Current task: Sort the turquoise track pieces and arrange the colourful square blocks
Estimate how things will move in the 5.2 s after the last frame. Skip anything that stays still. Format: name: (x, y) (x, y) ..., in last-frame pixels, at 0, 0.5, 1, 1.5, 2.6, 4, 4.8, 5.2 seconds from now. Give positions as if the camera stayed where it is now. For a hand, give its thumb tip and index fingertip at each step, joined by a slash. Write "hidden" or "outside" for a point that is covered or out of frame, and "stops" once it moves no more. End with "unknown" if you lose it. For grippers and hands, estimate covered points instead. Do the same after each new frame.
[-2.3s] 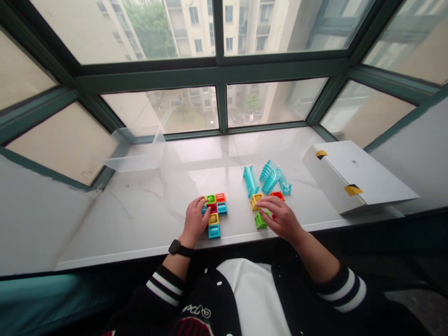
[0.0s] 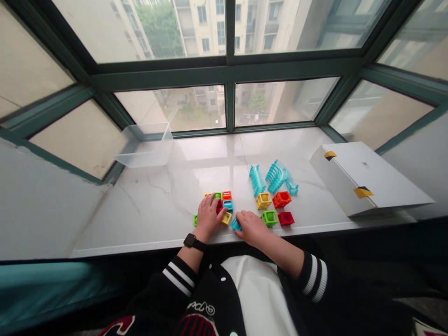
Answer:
turquoise square block: (236, 224) (242, 211) (245, 209) (247, 209) (254, 214) (300, 209) stops
left hand: (226, 208)/(221, 200) (223, 208)/(221, 199) (219, 206)/(221, 199) (223, 210)/(222, 200) (252, 218)/(247, 211) (218, 207)/(217, 200) stops
right hand: (237, 231)/(238, 224) (246, 219)/(242, 202) (252, 217)/(247, 200) (252, 218)/(250, 203) (255, 223)/(254, 201) (296, 213)/(301, 203) stops

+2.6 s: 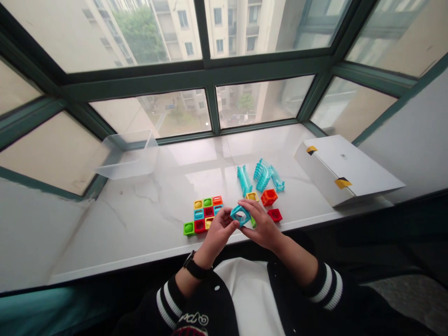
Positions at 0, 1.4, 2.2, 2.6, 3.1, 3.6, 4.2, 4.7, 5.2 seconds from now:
turquoise square block: (240, 216) (288, 205) stops
green square block: (189, 229) hidden hidden hidden hidden hidden (191, 228) (186, 229) (196, 218)
left hand: (238, 221)/(234, 213) (207, 212)/(205, 204) (207, 212)/(206, 204) (208, 212)/(207, 205) (208, 212)/(207, 205) (194, 210)/(195, 202) (193, 232)/(192, 222) (188, 231)/(184, 224) (189, 221)/(190, 212)
right hand: (242, 225)/(239, 203) (285, 209)/(289, 198) (285, 209)/(289, 197) (285, 208)/(289, 197) (294, 207)/(297, 194) (261, 207)/(255, 194) (212, 240)/(202, 223) unknown

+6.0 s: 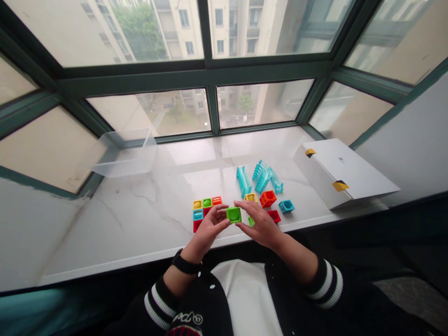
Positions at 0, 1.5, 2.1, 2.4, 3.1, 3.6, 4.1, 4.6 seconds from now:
green square block: (234, 216) (269, 208) (263, 212) (260, 214) stops
left hand: (230, 221)/(228, 208) (254, 228)/(252, 215) stops
right hand: (239, 223)/(235, 203) (275, 215)/(273, 200) (268, 217)/(266, 202) (267, 217)/(262, 202) (264, 219)/(259, 204) stops

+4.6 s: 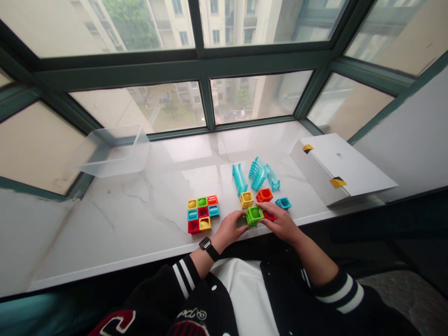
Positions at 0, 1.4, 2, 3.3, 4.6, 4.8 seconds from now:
red square block: (193, 226) (193, 226) (194, 229) (173, 231) (213, 219) (213, 221)
left hand: (249, 228)/(249, 214) (197, 209)/(196, 199) (194, 225)/(191, 219) (178, 231)/(176, 226) (208, 224)/(206, 205) (213, 226)/(211, 206)
right hand: (260, 219)/(255, 204) (211, 238)/(205, 217) (214, 239)/(206, 219) (214, 240)/(207, 219) (221, 225)/(216, 208) (222, 226)/(216, 208)

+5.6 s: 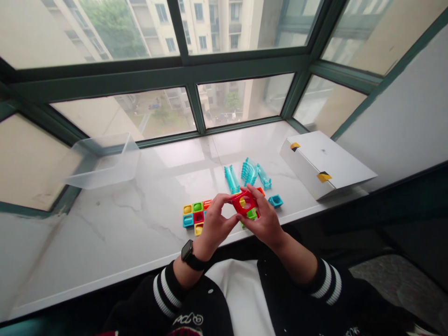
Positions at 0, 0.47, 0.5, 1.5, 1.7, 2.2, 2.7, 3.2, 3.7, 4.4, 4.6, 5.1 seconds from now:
red square block: (244, 203) (273, 203) (273, 204) (265, 210) stops
left hand: (239, 213)/(236, 199) (220, 209)/(221, 199) (218, 209)/(218, 199) (212, 210)/(212, 203) (212, 210)/(212, 203) (212, 210)/(212, 203) (212, 210)/(212, 203) (212, 210)/(212, 203) (212, 210)/(212, 203) (212, 210)/(212, 203) (212, 211)/(212, 203) (185, 215)/(185, 208)
right hand: (238, 215)/(247, 186) (266, 211)/(273, 189) (267, 212)/(274, 190) (263, 216)/(266, 200) (262, 217)/(265, 200) (262, 217)/(265, 200) (261, 217)/(265, 201) (261, 217)/(266, 201) (260, 217)/(265, 201) (271, 216)/(275, 199) (273, 208)/(273, 194) (216, 225)/(207, 217)

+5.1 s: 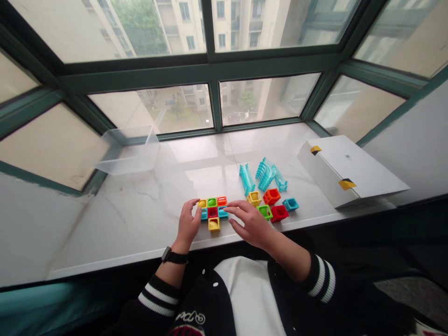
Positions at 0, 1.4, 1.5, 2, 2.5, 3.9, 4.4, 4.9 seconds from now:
turquoise square block: (204, 214) (193, 216) (192, 215) (214, 212) (238, 212) (309, 201) (296, 200) (294, 202)
left hand: (200, 208)/(200, 201) (189, 214)/(190, 210) (188, 213)/(188, 208) (211, 209)/(211, 203) (230, 211)/(229, 206) (225, 203)/(224, 196) stops
right hand: (232, 220)/(223, 211) (221, 238)/(213, 216) (221, 238)/(213, 217) (219, 226)/(220, 203) (235, 221)/(239, 200) (299, 207)/(309, 193) (290, 205)/(297, 192) (288, 206)/(295, 195)

